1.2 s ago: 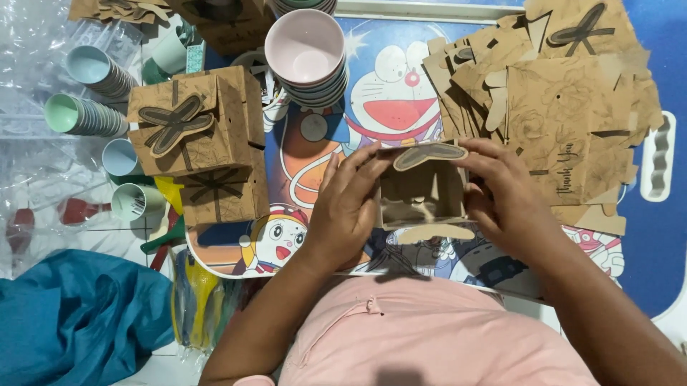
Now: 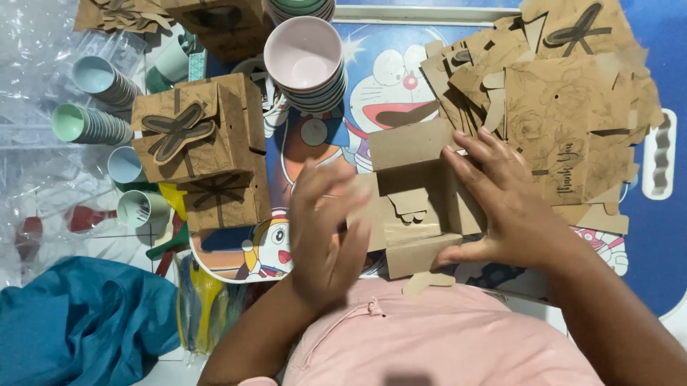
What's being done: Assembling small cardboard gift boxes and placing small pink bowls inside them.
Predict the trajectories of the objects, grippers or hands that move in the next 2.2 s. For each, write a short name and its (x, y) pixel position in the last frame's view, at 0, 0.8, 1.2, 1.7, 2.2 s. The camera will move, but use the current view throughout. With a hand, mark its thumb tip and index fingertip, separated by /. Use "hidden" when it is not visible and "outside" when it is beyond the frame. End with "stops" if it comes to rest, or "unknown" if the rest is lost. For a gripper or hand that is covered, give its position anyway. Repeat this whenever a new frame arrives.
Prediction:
small pink bowl: (304, 53) (304, 53) (299, 53) (344, 71) (417, 188)
left hand: (358, 221)/(365, 196) (355, 275)/(361, 255) (356, 324)/(363, 304) (411, 283)/(376, 200) (414, 275)/(377, 195)
right hand: (442, 265)/(444, 151) (419, 100)/(401, 80) (341, 74)/(337, 69) (410, 103)/(408, 105) (448, 212)/(433, 206)

